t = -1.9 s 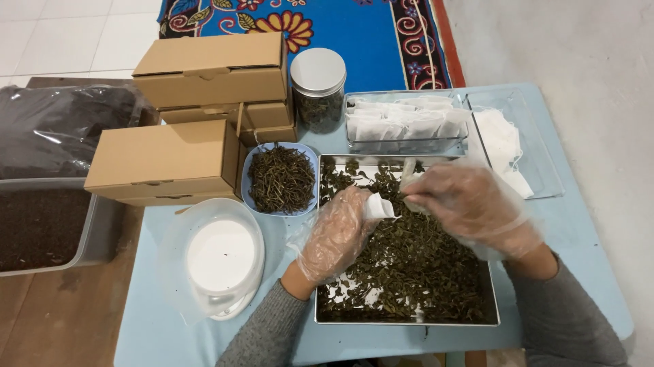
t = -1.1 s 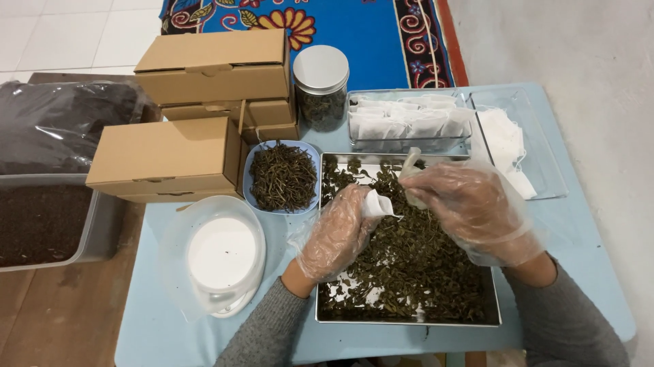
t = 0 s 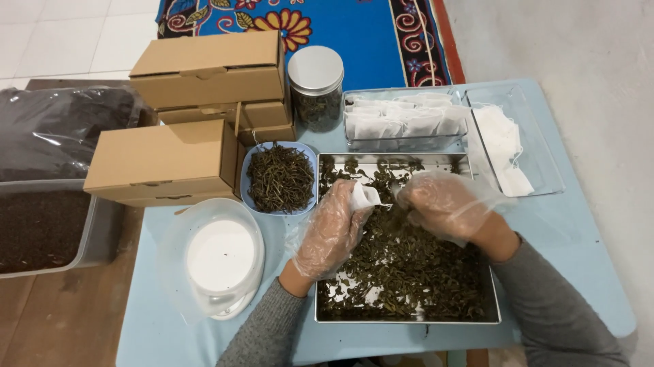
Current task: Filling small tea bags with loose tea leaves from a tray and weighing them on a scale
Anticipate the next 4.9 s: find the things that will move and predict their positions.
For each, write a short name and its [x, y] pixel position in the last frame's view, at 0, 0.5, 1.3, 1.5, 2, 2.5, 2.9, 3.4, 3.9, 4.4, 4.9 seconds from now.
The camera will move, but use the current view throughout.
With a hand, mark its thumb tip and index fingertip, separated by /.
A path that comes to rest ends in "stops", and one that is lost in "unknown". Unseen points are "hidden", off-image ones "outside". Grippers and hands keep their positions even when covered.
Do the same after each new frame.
small white tea bag: [364, 197] [368, 199] [371, 203] [367, 200] [372, 193] [377, 214] [375, 213] [380, 191] [376, 192] [367, 199] [352, 184]
left hand: [369, 203]/[363, 194] [371, 206]/[364, 195] [374, 209]/[369, 202] [373, 207]/[366, 196] [375, 209]/[365, 183] [372, 205]/[373, 208] [366, 206]/[366, 204] [377, 211]/[369, 196] [375, 207]/[369, 194] [378, 213]/[371, 193] [364, 199]/[359, 182]
right hand: [390, 225]/[382, 229] [415, 191]/[409, 185] [395, 194]/[393, 192] [380, 202]/[380, 198] [399, 186]/[393, 188] [397, 208]/[382, 216] [375, 224]/[378, 221] [391, 192]/[394, 192] [386, 196]/[392, 198] [391, 196]/[384, 194] [384, 172]/[390, 167]

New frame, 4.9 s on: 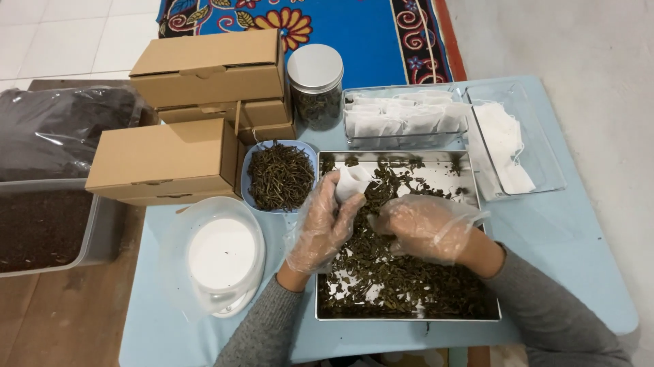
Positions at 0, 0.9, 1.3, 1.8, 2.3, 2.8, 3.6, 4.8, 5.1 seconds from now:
small white tea bag: [353, 182] [352, 183] [356, 185] [357, 187] [367, 192] [376, 204] [373, 202] [372, 201] [367, 196]
left hand: [364, 198]/[360, 180] [362, 198]/[355, 183] [362, 199]/[358, 183] [363, 201]/[359, 185] [371, 203]/[368, 190] [384, 215]/[380, 202] [384, 218]/[376, 197] [381, 216]/[374, 191] [369, 207]/[365, 188]
right hand: [385, 171]/[390, 165] [384, 234]/[380, 236] [413, 218]/[397, 213] [414, 204]/[402, 200] [415, 191]/[403, 187] [402, 196]/[395, 192] [390, 197]/[389, 196] [400, 199]/[392, 208] [398, 199]/[400, 201]

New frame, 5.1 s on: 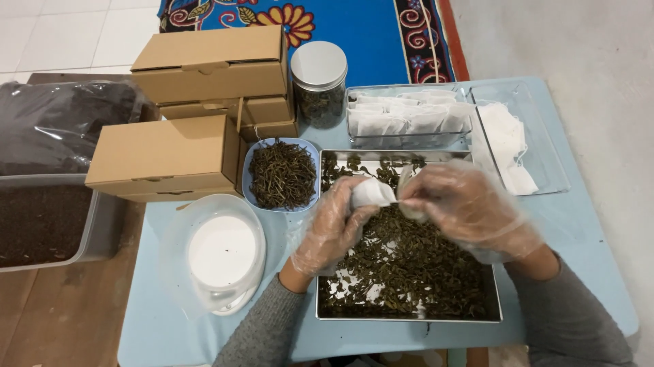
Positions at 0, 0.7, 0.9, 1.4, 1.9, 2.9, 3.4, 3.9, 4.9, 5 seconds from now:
right hand: [404, 197]/[404, 199] [397, 202]/[387, 206] [407, 210]/[396, 212] [416, 188]/[411, 178] [401, 196]/[397, 187] [425, 233]/[429, 236] [425, 228]/[427, 234] [421, 203]/[416, 195] [409, 195]/[410, 195] [409, 205]/[412, 205]

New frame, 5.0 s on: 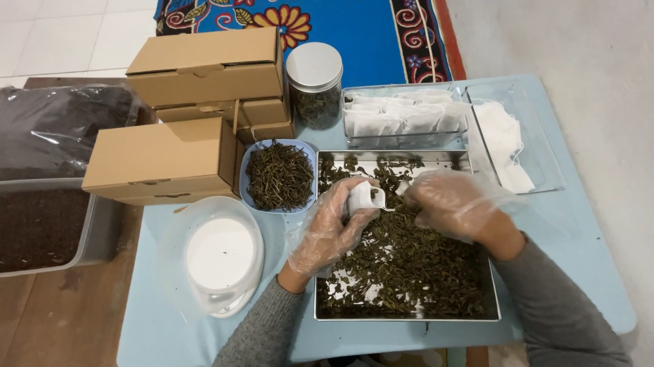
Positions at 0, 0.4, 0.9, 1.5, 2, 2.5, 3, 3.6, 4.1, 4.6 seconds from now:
small white tea bag: [365, 198] [366, 198] [361, 195] [357, 197] [364, 201] [361, 197] [369, 195] [372, 195] [374, 215] [372, 196]
left hand: [372, 212]/[371, 188] [371, 212]/[370, 190] [368, 209]/[368, 188] [366, 208]/[364, 183] [372, 212]/[370, 188] [372, 211]/[366, 184] [379, 213]/[369, 181] [375, 209]/[368, 194] [366, 201]/[366, 201] [384, 214]/[372, 193]
right hand: [407, 205]/[409, 205] [418, 212]/[416, 211] [416, 196]/[411, 193] [404, 200]/[392, 186] [400, 202]/[391, 193] [377, 208]/[381, 203] [391, 191]/[394, 185] [382, 197]/[384, 184] [384, 202]/[374, 205] [395, 195]/[394, 196]

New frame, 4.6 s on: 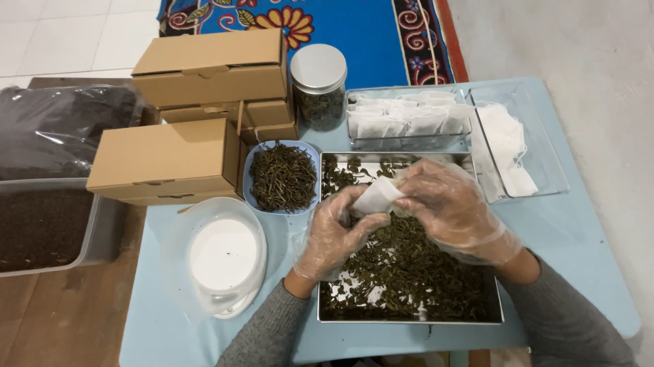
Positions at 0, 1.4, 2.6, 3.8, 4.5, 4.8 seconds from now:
small white tea bag: [376, 197] [381, 212] [230, 262] [215, 276] [213, 274] [275, 207]
left hand: [388, 215]/[376, 194] [389, 223]/[383, 218] [340, 254]/[345, 248] [360, 186]/[375, 189] [341, 191]/[358, 182] [338, 190]/[358, 185]
right hand: [400, 196]/[398, 197] [403, 198]/[396, 200] [229, 232]/[224, 230] [217, 244]/[218, 238] [221, 263]/[223, 250] [302, 191]/[281, 171]

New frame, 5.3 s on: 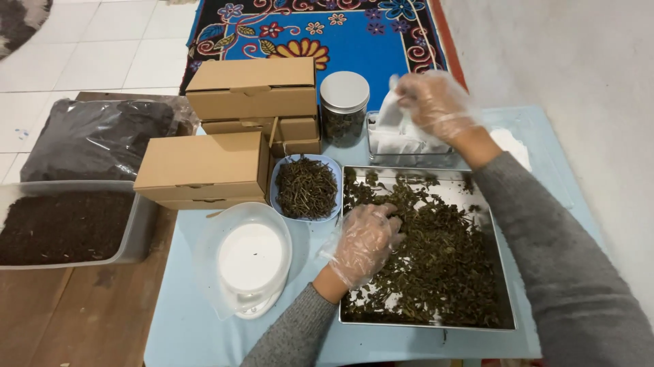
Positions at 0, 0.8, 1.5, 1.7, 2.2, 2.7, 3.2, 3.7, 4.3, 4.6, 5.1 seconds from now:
small white tea bag: hidden hidden hidden hidden hidden [506, 144] [505, 144] [534, 112] [390, 180] [387, 183] [381, 189]
left hand: [365, 205]/[392, 206] [367, 211]/[381, 211] [377, 210]/[397, 206] [380, 211]/[398, 205] [390, 224]/[401, 212] [398, 233]/[396, 220] [400, 232]/[396, 222] [403, 221]/[402, 202] [391, 212]/[394, 198] [400, 213]/[399, 204] [395, 212]/[394, 208]
right hand: [400, 93]/[399, 98] [426, 83]/[422, 79] [418, 125]/[394, 128] [430, 129]/[417, 117] [435, 149]/[436, 139] [516, 144]/[518, 136] [511, 140]/[513, 143] [558, 111]/[562, 111] [407, 199]/[401, 191] [402, 202]/[401, 198] [394, 209]/[393, 202]

